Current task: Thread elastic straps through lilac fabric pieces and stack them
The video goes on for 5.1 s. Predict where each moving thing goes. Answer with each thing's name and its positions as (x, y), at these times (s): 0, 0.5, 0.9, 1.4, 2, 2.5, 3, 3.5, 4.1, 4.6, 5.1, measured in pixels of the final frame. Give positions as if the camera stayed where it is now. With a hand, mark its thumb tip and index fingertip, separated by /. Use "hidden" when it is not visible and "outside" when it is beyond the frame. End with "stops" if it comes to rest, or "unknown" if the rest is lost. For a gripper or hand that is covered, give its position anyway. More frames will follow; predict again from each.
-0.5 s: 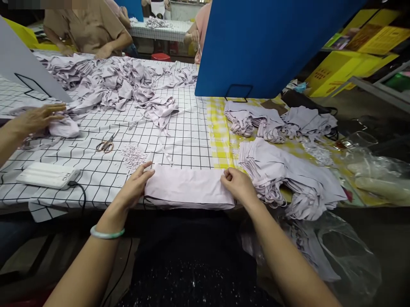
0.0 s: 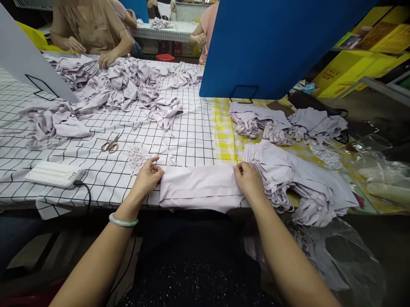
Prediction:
lilac fabric top with straps: (200, 187) (198, 174) (199, 176) (199, 176) (215, 183) (207, 178) (190, 171) stops
left hand: (165, 170)/(160, 158) (162, 157)/(160, 143) (177, 178)/(177, 163) (218, 195)/(228, 194) (225, 207)/(229, 203) (223, 208)/(230, 203) (217, 183)/(214, 183) (210, 186)/(214, 186) (207, 178)/(211, 179) (207, 174)/(209, 176) (207, 174)/(209, 175)
right hand: (233, 168)/(234, 171) (228, 156)/(234, 153) (222, 170)/(225, 158) (222, 215)/(218, 215) (273, 266)/(262, 272) (270, 192)/(263, 190) (217, 184)/(215, 196) (218, 188)/(219, 197) (213, 178)/(211, 183) stops

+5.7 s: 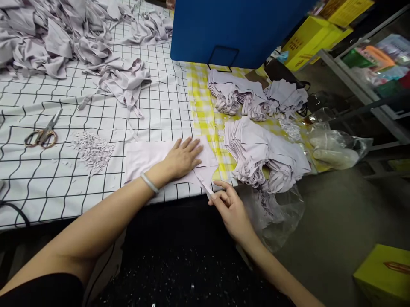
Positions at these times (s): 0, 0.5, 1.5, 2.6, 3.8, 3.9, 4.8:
lilac fabric top with straps: (168, 162) (171, 162) (171, 173) (169, 166) (168, 175) (171, 171) (172, 164)
left hand: (199, 160)/(202, 148) (193, 155)/(194, 143) (144, 257)/(155, 262) (149, 217)/(155, 213) (149, 199)/(155, 200) (152, 190)/(159, 188) (153, 171)/(155, 175)
right hand: (214, 194)/(214, 185) (229, 181)/(225, 166) (150, 235)/(136, 231) (156, 147)/(156, 151) (151, 210)/(158, 221) (159, 200)/(162, 211) (159, 173)/(157, 179)

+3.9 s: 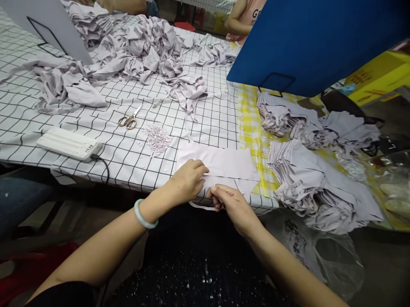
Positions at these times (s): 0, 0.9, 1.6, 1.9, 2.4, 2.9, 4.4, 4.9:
lilac fabric top with straps: (218, 170) (216, 164) (216, 163) (215, 163) (216, 163) (216, 164) (217, 165) (408, 207)
left hand: (201, 180)/(207, 180) (202, 165)/(203, 169) (202, 165)/(203, 169) (202, 164)/(204, 169) (202, 165)/(203, 169) (202, 165)/(203, 170) (189, 147)/(184, 145) (350, 154)/(326, 153)
right hand: (209, 188)/(208, 200) (208, 167)/(205, 172) (208, 166)/(206, 171) (206, 169)/(205, 174) (208, 167)/(206, 173) (205, 169)/(204, 175) (261, 154)/(262, 153) outside

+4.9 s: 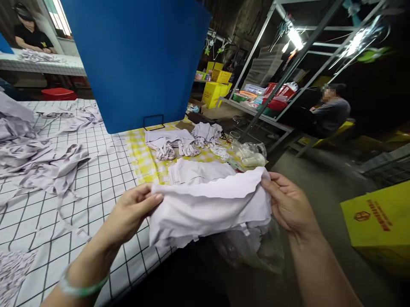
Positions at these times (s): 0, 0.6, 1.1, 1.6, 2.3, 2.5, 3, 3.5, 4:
lilac fabric top with straps: (210, 209) (207, 175) stops
lilac fabric top with straps: hidden hidden hidden (41, 174) (10, 194) (61, 215) (93, 282) (95, 298) (119, 236)
left hand: (164, 199)/(163, 198) (184, 162)/(182, 162) (195, 170)/(192, 160) (137, 198)/(129, 182) (66, 215)/(28, 196) (68, 215)/(72, 209) (58, 279)/(75, 278) outside/(82, 292) (26, 294)/(46, 280)
right hand: (262, 180)/(261, 175) (233, 165)/(234, 167) (220, 167)/(218, 163) (194, 164)/(193, 155) (56, 190)/(65, 192) (67, 183)/(91, 183) (102, 219)/(88, 208) (130, 243)/(125, 250) (164, 207)/(158, 211)

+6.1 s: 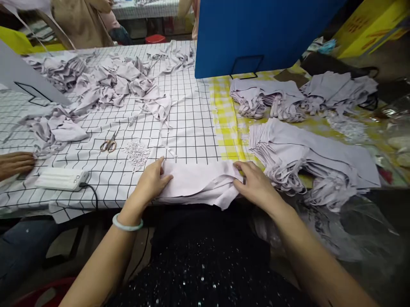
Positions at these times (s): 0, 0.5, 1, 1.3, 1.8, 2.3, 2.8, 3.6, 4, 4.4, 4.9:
lilac fabric top with straps: (199, 182) (201, 181) (200, 173) (200, 173) (200, 173) (198, 171) (200, 174) (198, 170) (198, 170) (199, 169) (195, 168)
left hand: (170, 175)/(164, 158) (171, 174)/(168, 170) (160, 161)/(159, 151) (168, 182)/(168, 173) (198, 178)/(197, 161) (228, 199)/(234, 190) (237, 201)/(240, 197) (229, 195)/(230, 194) (228, 204)/(227, 202) (229, 205)/(225, 209) (212, 178)/(219, 175)
right hand: (238, 178)/(234, 166) (236, 172)/(243, 172) (243, 154)/(239, 145) (229, 179)/(221, 176) (242, 188)/(237, 182) (243, 220)/(243, 227) (288, 218)/(273, 211) (231, 195)/(238, 213) (230, 200)/(232, 214) (231, 194)/(230, 204) (225, 178)/(227, 188)

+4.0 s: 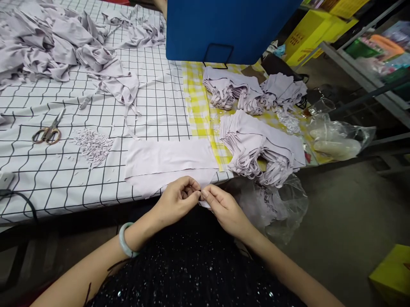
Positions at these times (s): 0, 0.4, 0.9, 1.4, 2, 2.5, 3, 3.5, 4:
left hand: (200, 194)/(199, 193) (202, 195)/(198, 199) (185, 169)/(192, 166) (188, 161)/(189, 165) (188, 161)/(190, 165) (187, 161)/(189, 165) (188, 161)/(190, 165) (198, 165)/(202, 150) (201, 173)/(203, 149)
right hand: (202, 190)/(205, 203) (203, 184)/(203, 193) (198, 169)/(200, 178) (195, 161)/(195, 166) (195, 159)/(195, 166) (194, 159)/(195, 165) (193, 162)/(193, 170) (209, 215)/(205, 209) (209, 197)/(202, 196)

